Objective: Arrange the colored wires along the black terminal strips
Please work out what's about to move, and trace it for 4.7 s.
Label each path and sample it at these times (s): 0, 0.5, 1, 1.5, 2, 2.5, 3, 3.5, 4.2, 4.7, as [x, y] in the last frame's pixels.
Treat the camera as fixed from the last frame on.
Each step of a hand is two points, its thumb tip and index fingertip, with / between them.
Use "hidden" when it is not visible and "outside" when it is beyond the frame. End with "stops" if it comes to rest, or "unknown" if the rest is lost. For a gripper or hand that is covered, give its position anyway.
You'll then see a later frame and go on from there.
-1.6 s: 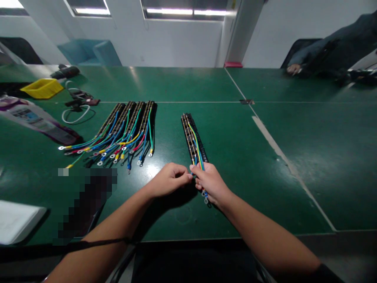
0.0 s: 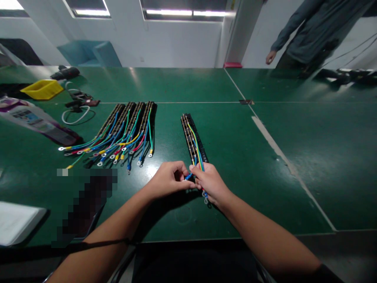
left hand: [194, 185]/[185, 179] [192, 176]/[185, 180] [192, 180]/[186, 182] [191, 177]/[187, 181] stops

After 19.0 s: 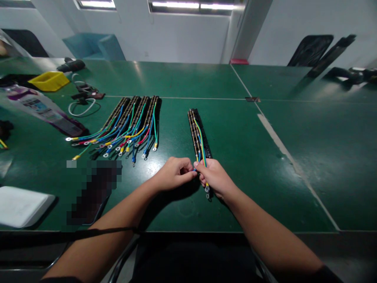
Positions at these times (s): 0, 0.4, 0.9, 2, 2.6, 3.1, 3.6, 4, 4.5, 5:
left hand: [196, 174]/[190, 176] [196, 172]/[190, 176] [196, 172]/[190, 175] [197, 173]/[189, 176] [197, 171]/[190, 175] [197, 173]/[190, 176] [197, 173]/[190, 176] [198, 176]/[191, 176] [195, 172]/[190, 176] [191, 167]/[189, 167]

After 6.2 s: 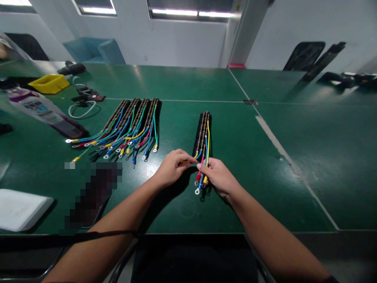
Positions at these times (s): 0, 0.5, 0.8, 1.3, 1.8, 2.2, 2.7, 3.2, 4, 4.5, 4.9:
black terminal strip with colored wires: [203, 143] [211, 143] stops
left hand: [190, 164]/[197, 163] [194, 159]/[191, 153] [194, 159]/[191, 156] [196, 175]/[192, 169] [194, 170]/[189, 172] [194, 171]/[187, 173] [194, 169]/[186, 173] [193, 174]/[188, 175] stops

